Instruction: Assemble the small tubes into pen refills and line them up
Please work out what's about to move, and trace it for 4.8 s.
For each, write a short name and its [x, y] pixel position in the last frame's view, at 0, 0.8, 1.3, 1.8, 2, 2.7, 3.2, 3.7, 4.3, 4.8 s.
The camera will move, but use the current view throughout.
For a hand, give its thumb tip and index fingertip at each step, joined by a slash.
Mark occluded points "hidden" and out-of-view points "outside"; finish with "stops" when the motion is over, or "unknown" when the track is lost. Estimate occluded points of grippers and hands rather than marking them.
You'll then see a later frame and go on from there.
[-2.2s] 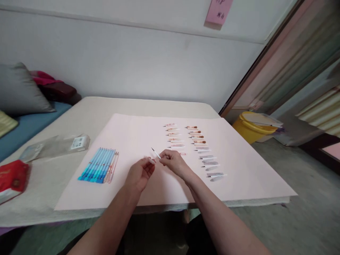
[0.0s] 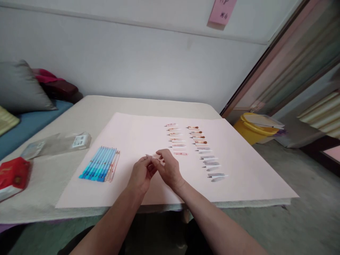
translucent pink pen front barrel: [150, 157] [148, 156] [149, 156] [151, 157] [150, 159] [140, 154] [137, 152] [136, 152] [137, 151] [140, 152]
white pen refill with dark tip: [154, 158] [152, 158] [152, 157] [153, 159] [153, 160] [147, 156] [143, 154] [143, 154] [143, 154] [145, 155]
pink patterned pen rear barrel: [181, 154] [181, 154] [181, 154] [181, 154] [181, 154] [179, 153] [168, 156] [159, 160] [156, 158] [154, 158]
left hand: [153, 157]/[152, 157] [152, 155]/[151, 158] [152, 154]/[150, 157] [158, 157]/[156, 159] [156, 158]/[154, 160] [142, 153]/[141, 153] [138, 151]/[137, 151] [138, 150]/[136, 151] [141, 149]/[138, 151] [144, 150]/[142, 152]
right hand: [155, 158]/[156, 155] [157, 154]/[155, 157] [157, 155]/[156, 156] [159, 152]/[155, 155] [158, 153]/[154, 155] [186, 155]/[183, 155] [174, 157]/[174, 158] [166, 162]/[165, 165] [164, 162]/[162, 163] [161, 162]/[159, 162]

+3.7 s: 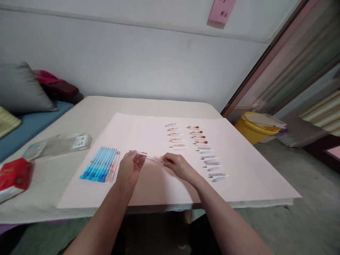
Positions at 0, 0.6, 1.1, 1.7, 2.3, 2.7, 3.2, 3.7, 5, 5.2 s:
pink patterned pen rear barrel: [159, 160] [156, 159] [155, 159] [155, 159] [153, 159] stops
right hand: [166, 162]/[165, 165] [164, 162]/[162, 164] [162, 162]/[160, 163] [161, 160]/[160, 159] [158, 160]/[157, 166] stops

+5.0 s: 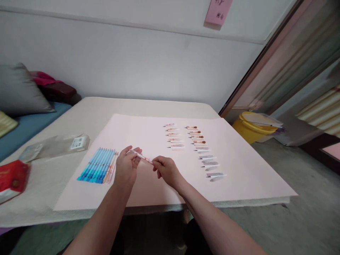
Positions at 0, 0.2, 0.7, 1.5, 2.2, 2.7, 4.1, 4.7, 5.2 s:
left hand: [138, 153]/[132, 147] [138, 153]/[132, 147] [142, 150]/[139, 155] [142, 150]/[141, 152] [142, 150]/[141, 152] [142, 150]/[141, 153] [138, 149]/[138, 151] [140, 150]/[140, 152] [142, 149]/[141, 153]
right hand: [155, 162]/[153, 168] [154, 162]/[153, 168] [154, 161]/[153, 167] [154, 161]/[153, 166] [153, 162]/[152, 166] [153, 162]/[151, 167] [153, 166]/[148, 157] [152, 169]/[147, 161] [149, 170]/[146, 158]

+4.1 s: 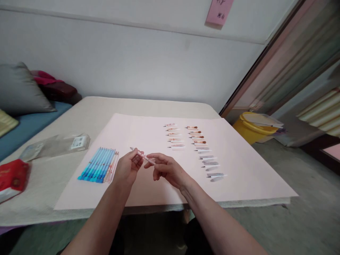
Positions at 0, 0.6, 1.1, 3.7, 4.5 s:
translucent pink pen front barrel: [136, 152] [137, 151] [137, 150] [118, 159] [118, 159]
pink patterned pen rear barrel: [149, 160] [148, 162] [147, 162] [115, 175] [115, 175]
left hand: [139, 149]/[139, 151] [140, 150]/[140, 152] [143, 149]/[141, 153] [146, 156]/[149, 154] [156, 161]/[157, 162]
right hand: [154, 166]/[148, 157] [152, 169]/[148, 161] [149, 170]/[146, 158] [144, 165]/[140, 163] [184, 152]/[181, 149]

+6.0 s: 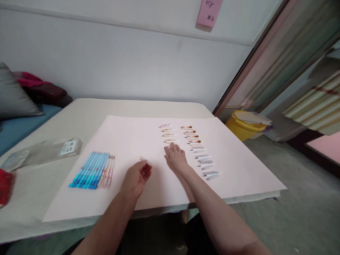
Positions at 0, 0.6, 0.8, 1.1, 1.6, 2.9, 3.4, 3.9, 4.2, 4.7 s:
translucent pink pen front barrel: [144, 160] [143, 160] [143, 160] [140, 158] [135, 157] [145, 159] [144, 161] [139, 159] [136, 158] [134, 158]
white pen refill with dark tip: [170, 147] [171, 154] [172, 156] [164, 152] [148, 161] [149, 159] [148, 162] [144, 160] [142, 159] [139, 159]
pink patterned pen rear barrel: [172, 146] [172, 146] [172, 146] [172, 146] [172, 146] [172, 146] [172, 146] [172, 146] [171, 146] [163, 151]
left hand: [147, 161]/[146, 162] [146, 161]/[146, 161] [145, 161]/[145, 161] [141, 159]/[141, 159] [137, 157]/[136, 157] [150, 159]/[150, 161] [150, 161]/[149, 162] [142, 159]/[142, 159] [140, 158]/[140, 158] [137, 157]/[137, 157]
right hand: [167, 155]/[166, 148] [177, 153]/[173, 151] [176, 154]/[173, 153] [168, 153]/[165, 153] [156, 162]/[155, 163] [155, 158]/[153, 158] [152, 155]/[149, 157] [169, 148]/[168, 146] [174, 149]/[172, 146] [167, 152]/[167, 153]

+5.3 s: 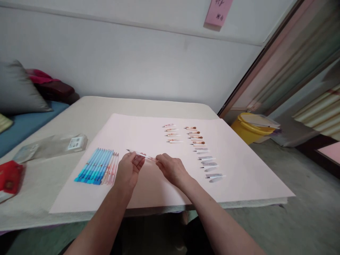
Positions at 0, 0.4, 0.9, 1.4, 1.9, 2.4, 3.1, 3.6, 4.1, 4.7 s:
left hand: [138, 152]/[135, 154] [142, 153]/[140, 155] [144, 152]/[142, 154] [143, 151]/[141, 155] [142, 151]/[142, 152] [142, 151]/[142, 150] [141, 153]/[137, 150] [141, 153]/[138, 149] [139, 154]/[136, 149] [139, 152]/[135, 148]
right hand: [158, 162]/[157, 162] [157, 161]/[158, 162] [158, 162]/[156, 162] [156, 162]/[156, 163] [157, 160]/[154, 164] [155, 163]/[154, 165] [155, 164]/[153, 166] stops

